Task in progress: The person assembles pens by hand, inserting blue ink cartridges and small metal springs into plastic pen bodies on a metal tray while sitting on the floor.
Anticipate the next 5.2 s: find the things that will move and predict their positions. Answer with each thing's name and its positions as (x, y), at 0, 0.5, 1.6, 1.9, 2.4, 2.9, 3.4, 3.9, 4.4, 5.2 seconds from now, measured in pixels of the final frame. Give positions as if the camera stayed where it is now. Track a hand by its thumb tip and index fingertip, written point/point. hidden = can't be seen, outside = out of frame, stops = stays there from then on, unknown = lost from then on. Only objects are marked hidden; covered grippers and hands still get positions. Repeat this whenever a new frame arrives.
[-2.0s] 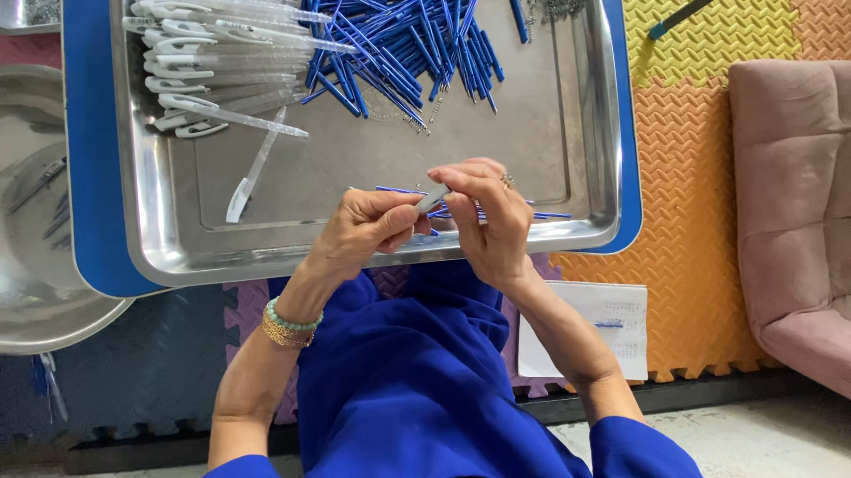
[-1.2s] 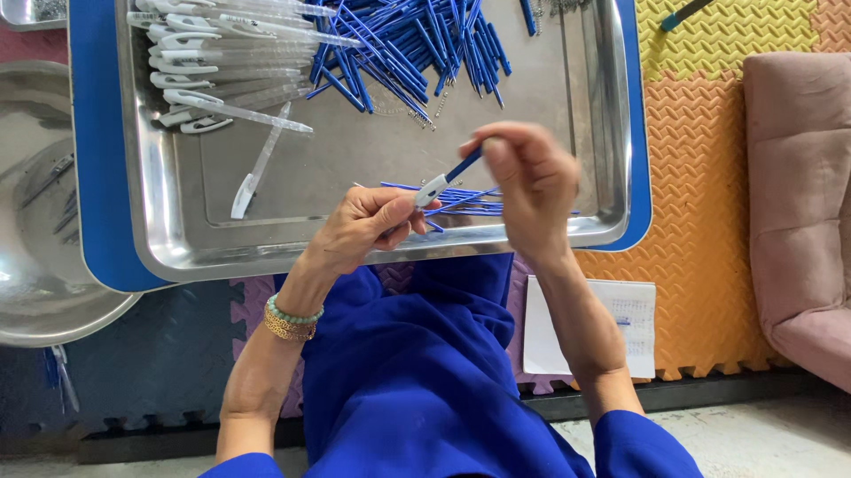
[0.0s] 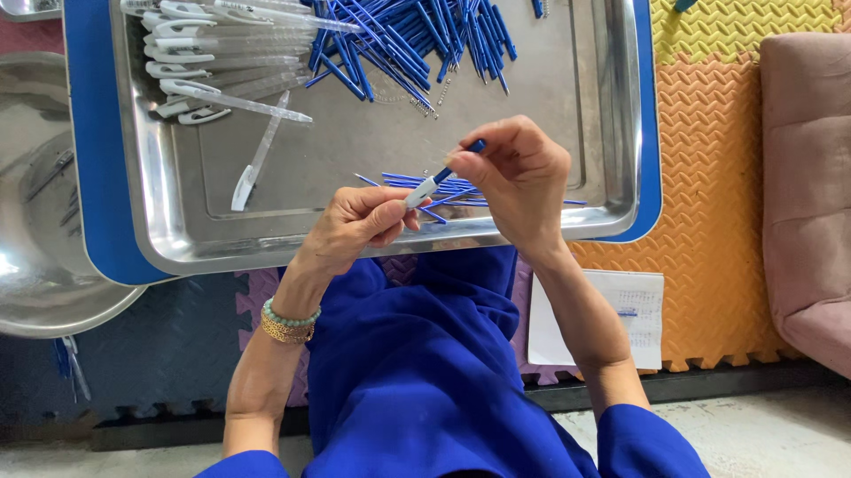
clear pen barrel with white clip: (414, 199) (417, 198) (73, 223) hidden hidden hidden hidden hidden hidden hidden
thin blue ink cartridge: hidden hidden hidden (518, 76) (559, 109) (527, 119) (511, 122) (511, 120) (522, 118) (504, 152)
small metal spring: hidden hidden hidden hidden hidden (440, 119) (429, 135) (434, 140) (445, 140) (449, 161)
left hand: (402, 204)/(422, 191) (406, 200)/(427, 189) (73, 243)/(79, 234) (39, 198)/(9, 182) (419, 118)/(422, 110) (430, 121)/(438, 118) (425, 140)/(431, 122) (429, 148)/(436, 131) (434, 149)/(440, 134) (440, 162)/(446, 154)
right hand: (452, 153)/(467, 142) (436, 164)/(469, 138) (519, 72)/(513, 58) (551, 98)/(540, 98) (502, 135)/(501, 125) (480, 124)/(480, 120) (462, 127)/(464, 124) (465, 125)/(467, 122) (473, 126)/(471, 126) (466, 148)/(457, 146)

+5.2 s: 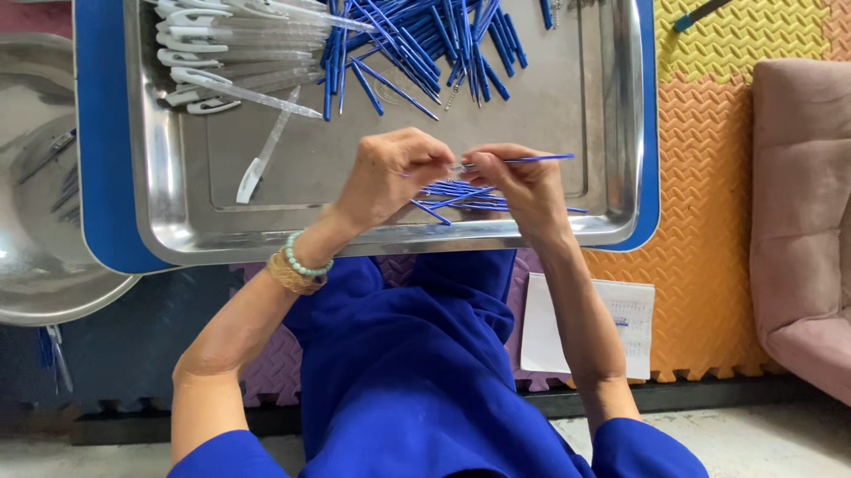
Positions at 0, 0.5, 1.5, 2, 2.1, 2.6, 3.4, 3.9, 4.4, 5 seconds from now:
clear pen barrel with white clip: (246, 94) (288, 102) (374, 159) (404, 176) (413, 173) (409, 188) (413, 184) (417, 186) (430, 206) (437, 216)
thin blue ink cartridge: (513, 161) (522, 163) (520, 197) hidden hidden hidden hidden hidden hidden hidden
dark blue plastic tube: hidden hidden hidden hidden hidden hidden (456, 175) (481, 145) (483, 161) (482, 180)
left hand: (450, 167)/(457, 160) (276, 110)/(277, 94) (329, 144)/(331, 139) (366, 158)/(375, 156) (374, 164)/(388, 162) (415, 203)/(409, 175) (405, 192)/(420, 169) (411, 192)/(424, 170) (422, 212)/(439, 187) (428, 223)/(445, 200)
right hand: (477, 155)/(467, 153) (486, 161)/(478, 155) (461, 181)/(458, 177) (432, 203)/(439, 174) (437, 189)/(438, 173) (451, 159)/(448, 146) (488, 150)/(478, 126) (472, 154)/(474, 137) (487, 158)/(486, 147) (467, 185)/(488, 164)

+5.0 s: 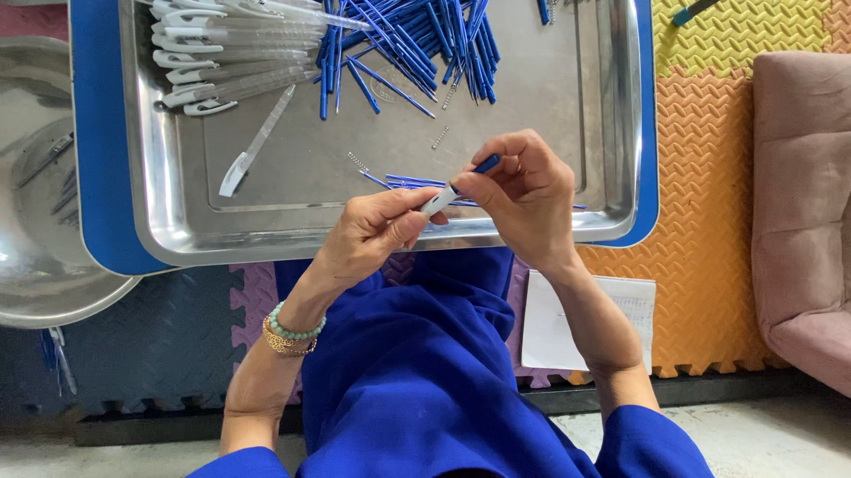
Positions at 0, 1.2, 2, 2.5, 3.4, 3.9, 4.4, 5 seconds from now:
clear pen barrel with white clip: (429, 208) (434, 207) (418, 215) (414, 217) (415, 220) (415, 213) (198, 193) hidden
dark blue plastic tube: (476, 173) (455, 185) (464, 180) (457, 185) (459, 187) hidden hidden hidden
left hand: (423, 218)/(439, 194) (419, 209)/(446, 190) (405, 217)/(431, 201) (401, 218)/(428, 203) (403, 223)/(427, 204) (401, 220)/(420, 198) (201, 228)/(214, 195) (105, 209)/(117, 226)
right hand: (461, 178)/(482, 156) (453, 175)/(450, 170) (489, 144)/(493, 154) (480, 156)/(472, 154) (462, 174)/(479, 159) (442, 219)/(433, 186) (517, 139)/(513, 132) (483, 72)/(490, 76)

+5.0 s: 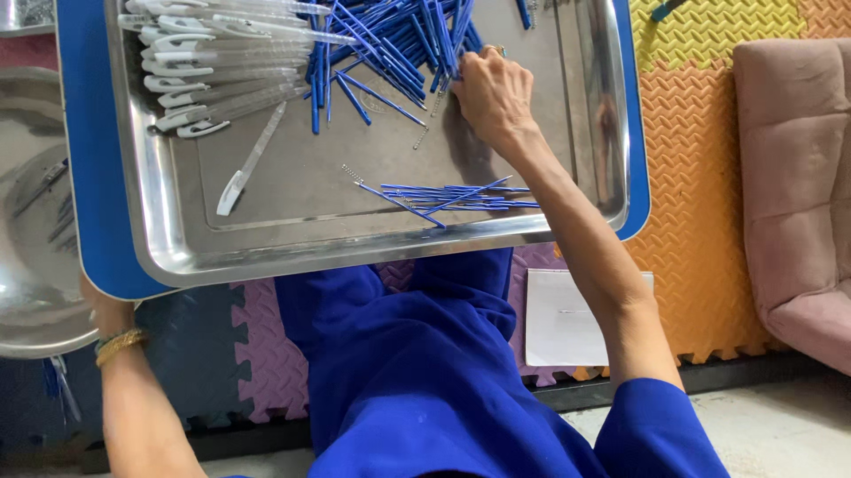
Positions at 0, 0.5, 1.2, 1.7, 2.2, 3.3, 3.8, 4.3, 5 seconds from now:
clear pen barrel with white clip: (253, 158) (253, 158) (253, 158) (253, 158) (253, 158) (236, 161) (288, 181) (333, 190) (350, 159)
thin blue ink cartridge: hidden (495, 58) (474, 85) (478, 91) (479, 112) (473, 150) (471, 163) (473, 155) (354, 115)
small metal spring: (420, 139) (420, 139) (420, 139) (425, 138) (423, 141) (413, 178) (393, 187) (384, 180) hidden
left hand: (97, 234)/(111, 250) (65, 201)/(69, 190) (418, 142)/(410, 137) (423, 142)/(420, 138) (418, 145)/(415, 144) (220, 163)/(245, 155) (300, 183)/(297, 176) (340, 193)/(346, 180) (361, 169)/(361, 153)
right hand: (465, 76)/(472, 80) (481, 100)/(486, 90) (446, 106)/(457, 100) (448, 112)/(459, 108) (444, 126)/(447, 127) (438, 166)/(441, 165) (419, 183)/(427, 171) (413, 177)/(420, 162) (470, 84)/(469, 57)

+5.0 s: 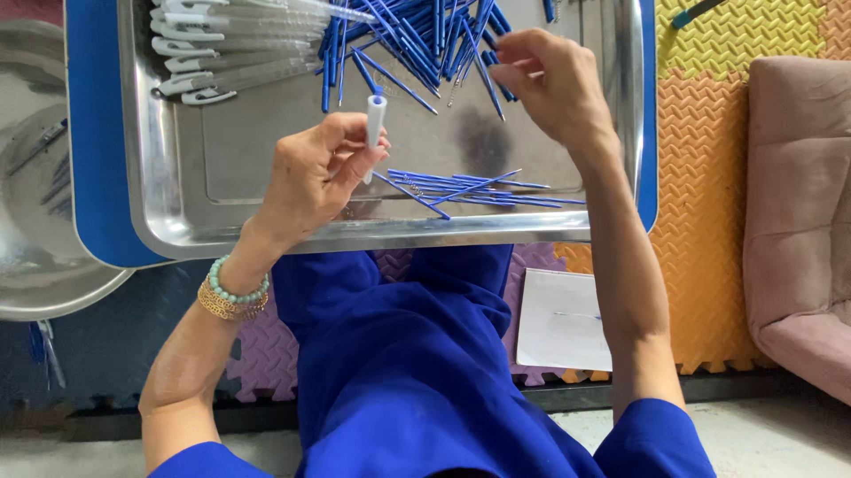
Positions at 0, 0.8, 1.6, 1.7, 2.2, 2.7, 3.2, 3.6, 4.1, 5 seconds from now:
clear pen barrel with white clip: (372, 139) (410, 164) (411, 174) (411, 173) (412, 178) (412, 177) (409, 175) (49, 155) hidden hidden
dark blue plastic tube: hidden (515, 111) (480, 131) (481, 132) (477, 143) (474, 140) hidden hidden hidden hidden
left hand: (380, 152)/(381, 136) (412, 179)/(427, 157) (419, 194)/(427, 159) (418, 195)/(426, 160) (420, 195)/(421, 166) (418, 196)/(422, 168) (412, 195)/(418, 167) (35, 166)/(49, 147) (109, 209)/(107, 224) (359, 160)/(365, 148)
right hand: (495, 74)/(497, 47) (491, 131)/(499, 110) (474, 133)/(464, 123) (480, 128)/(466, 121) (474, 143)/(464, 137) (461, 146)/(479, 107) (446, 176)/(443, 141) (580, 81)/(579, 68) (492, 60)/(503, 59) (446, 136)/(449, 132)

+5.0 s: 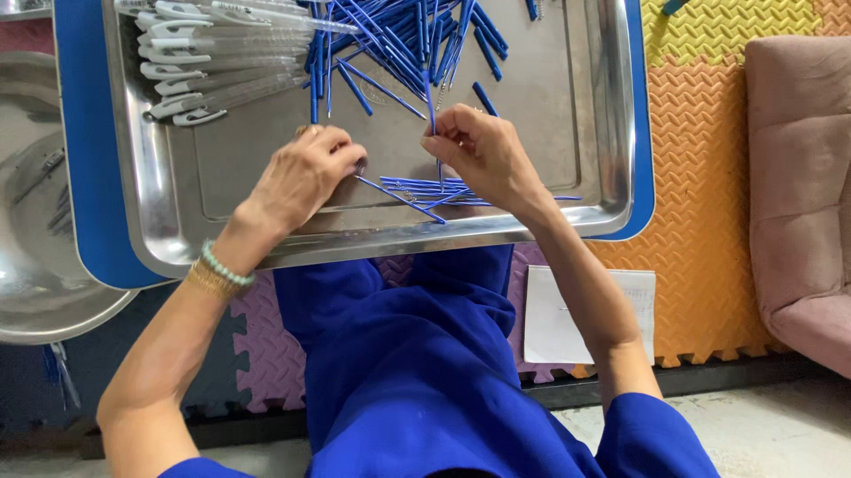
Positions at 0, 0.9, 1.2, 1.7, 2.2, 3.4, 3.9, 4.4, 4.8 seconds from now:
clear pen barrel with white clip: (219, 96) (219, 96) (219, 96) (250, 105) (315, 129) (391, 156) (395, 167) (386, 162) (387, 164)
thin blue ink cartridge: (433, 130) (440, 152) (441, 154) (451, 153) (403, 169) (518, 118) (489, 108) hidden hidden
small metal spring: (359, 166) (394, 171) (393, 178) (407, 177) (362, 209) (435, 144) (431, 146) hidden hidden
left hand: (349, 167)/(354, 155) (390, 173)/(398, 168) (364, 160)/(359, 142) (242, 123)/(244, 114) (321, 123)/(329, 97) (380, 167)/(399, 143) (390, 177)/(405, 153) (380, 174)/(396, 151) (381, 175)/(393, 147)
right hand: (431, 140)/(433, 136) (418, 161)/(425, 153) (427, 161)/(430, 155) (437, 158)/(442, 153) (385, 181)/(390, 169) (483, 121)/(495, 113) (456, 121)/(464, 112) (485, 103)/(497, 81) (487, 126)/(485, 111)

